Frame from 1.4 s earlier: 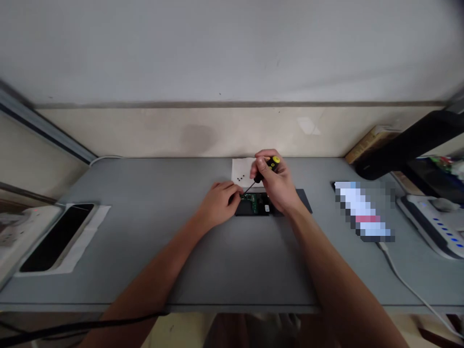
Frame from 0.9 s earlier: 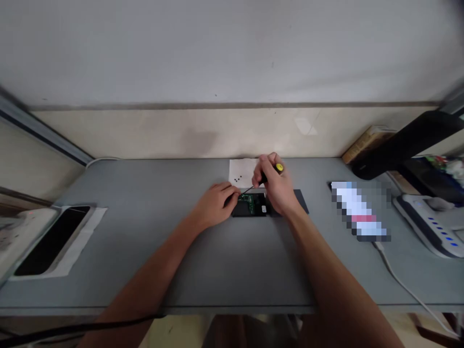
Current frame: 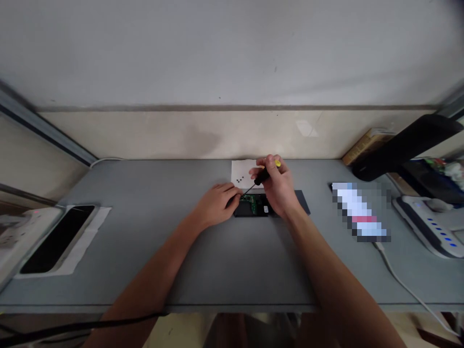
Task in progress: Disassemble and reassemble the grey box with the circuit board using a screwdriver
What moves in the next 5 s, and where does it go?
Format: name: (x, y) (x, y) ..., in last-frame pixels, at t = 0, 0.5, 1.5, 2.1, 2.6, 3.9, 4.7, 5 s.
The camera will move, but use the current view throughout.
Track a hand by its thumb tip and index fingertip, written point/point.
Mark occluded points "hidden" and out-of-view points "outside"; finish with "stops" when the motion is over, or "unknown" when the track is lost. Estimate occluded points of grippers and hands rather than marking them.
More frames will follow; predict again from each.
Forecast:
black and yellow screwdriver: (260, 178) (263, 181) (300, 208) (295, 212) (304, 178) (282, 180) (277, 179) (269, 179)
grey box with circuit board: (252, 205) (251, 206) (250, 205) (258, 207) (259, 207) (259, 198) stops
grey box cover: (296, 202) (296, 202) (285, 205) (274, 210) (264, 207) (259, 191) stops
left hand: (238, 195)/(243, 197) (239, 194)/(242, 198) (237, 220)/(246, 190) (248, 222)/(253, 192) (250, 218)/(256, 196) (239, 192)/(244, 188) (238, 197)/(245, 199) (240, 197)/(246, 198)
right hand: (268, 154)/(269, 168) (267, 155)/(270, 170) (294, 220)/(283, 199) (282, 224)/(272, 209) (324, 148)/(298, 165) (293, 164)/(286, 176) (289, 163)/(281, 176) (278, 167)/(270, 178)

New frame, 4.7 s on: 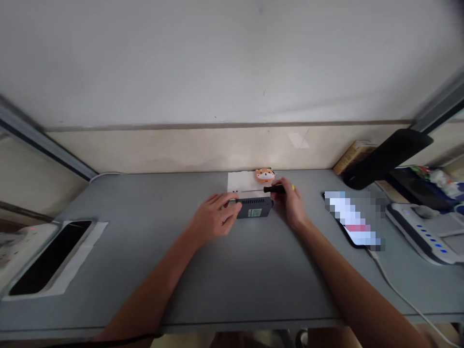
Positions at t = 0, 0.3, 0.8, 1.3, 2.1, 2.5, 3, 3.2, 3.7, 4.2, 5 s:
black and yellow screwdriver: (270, 189) (263, 190) (278, 187) (288, 192) (288, 191) (265, 190) (259, 193) (267, 188) (275, 185) (280, 183) (275, 194)
grey box with circuit board: (254, 208) (253, 208) (243, 209) (244, 209) (246, 209) (248, 211) (253, 216) (251, 218) (251, 212) stops
grey box cover: (254, 201) (253, 201) (243, 202) (246, 202) (247, 203) (250, 204) (255, 211) (251, 210) (252, 222) (255, 219) (252, 211)
left hand: (233, 208)/(240, 210) (235, 208)/(241, 209) (224, 206)/(230, 208) (245, 207)/(248, 210) (246, 207)/(255, 207) (249, 213)/(259, 211) (248, 225)/(263, 221) (242, 218)/(251, 210) (240, 207)/(240, 202) (244, 217)/(245, 206) (227, 196)/(236, 197)
right hand: (281, 175)/(274, 187) (270, 179)/(264, 189) (292, 170)/(280, 184) (298, 170)/(293, 186) (300, 170)/(292, 186) (274, 178)/(263, 189) (268, 182)/(259, 191) (280, 175)/(267, 185) (290, 171)/(277, 182) (292, 173)/(282, 180) (285, 186)/(281, 191)

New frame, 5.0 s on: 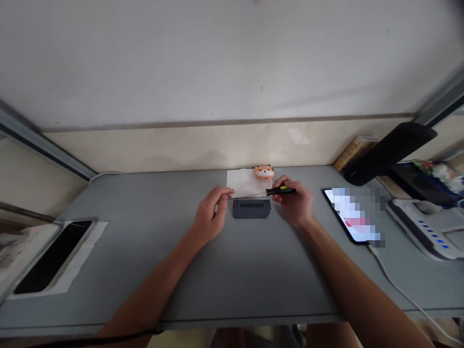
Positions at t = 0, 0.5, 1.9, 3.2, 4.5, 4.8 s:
black and yellow screwdriver: (273, 191) (275, 189) (285, 186) (289, 185) (292, 186) (292, 187)
grey box with circuit board: (251, 209) (251, 209) (239, 206) (249, 207) stops
grey box cover: (251, 209) (251, 209) (241, 206) (251, 208) (246, 208) (246, 208)
left hand: (225, 194)/(234, 195) (228, 203)/(238, 204) (239, 205)/(246, 199) (245, 209)/(258, 198) (230, 198)/(229, 196) (231, 199)/(230, 196)
right hand: (284, 184)/(280, 189) (285, 179)/(279, 185) (295, 176)/(292, 181) (299, 176)/(297, 181) (303, 177)/(303, 181) (302, 177)/(302, 182)

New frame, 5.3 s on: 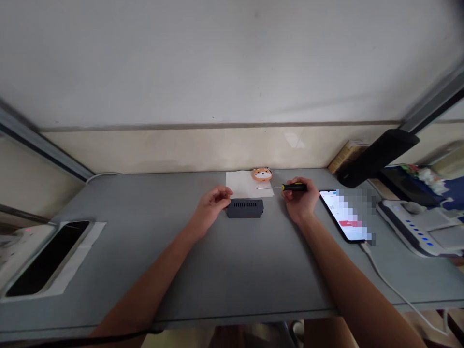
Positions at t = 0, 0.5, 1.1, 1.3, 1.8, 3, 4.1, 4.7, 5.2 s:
black and yellow screwdriver: (289, 188) (289, 187) (287, 187) (287, 187) (295, 187) (269, 222) (283, 194) (286, 194) (291, 193)
left hand: (230, 201)/(231, 198) (231, 200)/(231, 198) (231, 198)/(233, 199) (231, 197)/(232, 198) (240, 208)/(239, 198) (235, 202)/(237, 206) (238, 190)/(240, 192) (236, 186)/(238, 188) (240, 229)/(249, 205)
right hand: (298, 180)/(297, 183) (298, 179)/(298, 183) (297, 178)/(297, 184) (297, 178)/(298, 183) (305, 173)/(303, 184) (261, 209)/(265, 228) (296, 179)/(285, 191) (299, 178)/(288, 190) (305, 176)/(293, 189)

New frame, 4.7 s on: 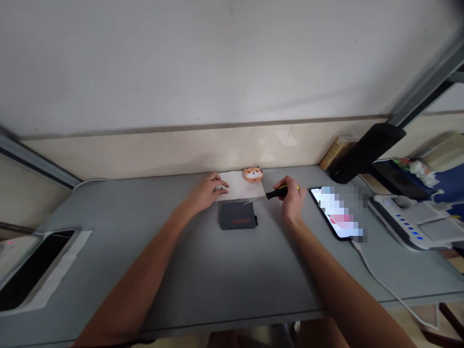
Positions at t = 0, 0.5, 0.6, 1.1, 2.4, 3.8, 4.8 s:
black and yellow screwdriver: (273, 193) (278, 192) (279, 192) (267, 200) (271, 210) (277, 203) (285, 193)
grey box with circuit board: (239, 217) (237, 217) (235, 222) (236, 231) (233, 222) (232, 220) (230, 223)
grey box cover: (238, 215) (237, 216) (235, 220) (236, 229) (233, 220) (232, 218) (230, 222)
left hand: (225, 187)/(228, 189) (229, 231)/(238, 205) (223, 230)/(238, 210) (232, 226)/(242, 205) (241, 228)/(246, 223) (249, 228)/(250, 230) (220, 190)/(220, 190)
right hand: (286, 177)/(275, 189) (291, 174)/(280, 187) (292, 174)/(280, 188) (272, 182)/(265, 198) (273, 187)/(271, 208) (280, 181)/(275, 199) (297, 174)/(289, 186)

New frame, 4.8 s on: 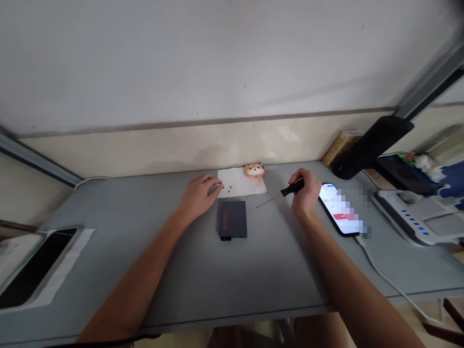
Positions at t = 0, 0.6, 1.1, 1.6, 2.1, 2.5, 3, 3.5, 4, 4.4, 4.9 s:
black and yellow screwdriver: (289, 189) (286, 195) (278, 206) (253, 212) (261, 203) (277, 198) (269, 202) (270, 202) (274, 200) (282, 187) (271, 188)
grey box with circuit board: (233, 220) (243, 229) (248, 216) (245, 216) (242, 215) (241, 215) (244, 215) (246, 215) (248, 216) (243, 215) (243, 215)
grey box cover: (233, 218) (243, 227) (249, 215) (246, 215) (250, 214) (267, 211) (272, 213) stops
left hand: (221, 186)/(222, 187) (240, 238)/(244, 216) (247, 230)/(245, 205) (247, 236)/(244, 201) (241, 237)/(244, 197) (242, 235)/(244, 200) (244, 227)/(247, 203) (246, 218)/(248, 208) (246, 212)/(246, 212) (248, 184)/(247, 186) (234, 191)/(233, 199)
right hand: (301, 170)/(293, 183) (296, 176)/(288, 192) (278, 184)/(280, 205) (262, 192)/(255, 211) (269, 181)/(263, 201) (284, 177)/(277, 197) (276, 182)/(271, 202) (275, 182)/(271, 203) (288, 178)/(276, 197) (296, 169)/(285, 181) (282, 166)/(272, 186)

